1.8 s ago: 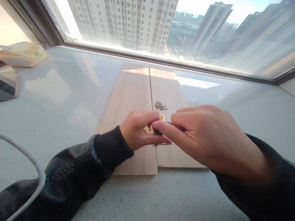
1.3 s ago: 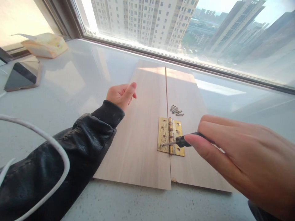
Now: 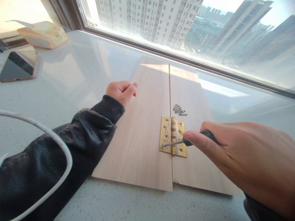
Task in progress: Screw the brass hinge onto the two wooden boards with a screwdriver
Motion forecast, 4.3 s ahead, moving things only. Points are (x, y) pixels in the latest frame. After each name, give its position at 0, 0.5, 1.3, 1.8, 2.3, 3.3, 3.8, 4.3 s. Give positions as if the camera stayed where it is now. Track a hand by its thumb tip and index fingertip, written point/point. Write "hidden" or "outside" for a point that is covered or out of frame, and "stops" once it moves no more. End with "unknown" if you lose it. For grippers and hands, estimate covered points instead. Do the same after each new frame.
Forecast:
black-handled screwdriver: (189, 141) (187, 143) (189, 139) (189, 147) (188, 145) hidden hidden (191, 141)
right hand: (185, 137)/(215, 152) (184, 148)/(195, 145) (182, 143)/(217, 158) (189, 158)/(200, 157) (186, 154)/(207, 159) unknown

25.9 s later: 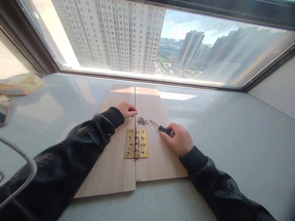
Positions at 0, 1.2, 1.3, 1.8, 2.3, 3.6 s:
black-handled screwdriver: (161, 128) (158, 129) (158, 129) (159, 132) stops
left hand: (138, 113)/(136, 115) (140, 122)/(141, 121) (139, 121)/(140, 120) (126, 149)/(126, 127) (125, 149)/(125, 124) (127, 149)/(125, 118)
right hand: (164, 132)/(168, 133) (161, 133)/(164, 132) (162, 133)/(164, 132) (164, 137)/(163, 129) (161, 138)/(161, 130) (159, 135)/(166, 120)

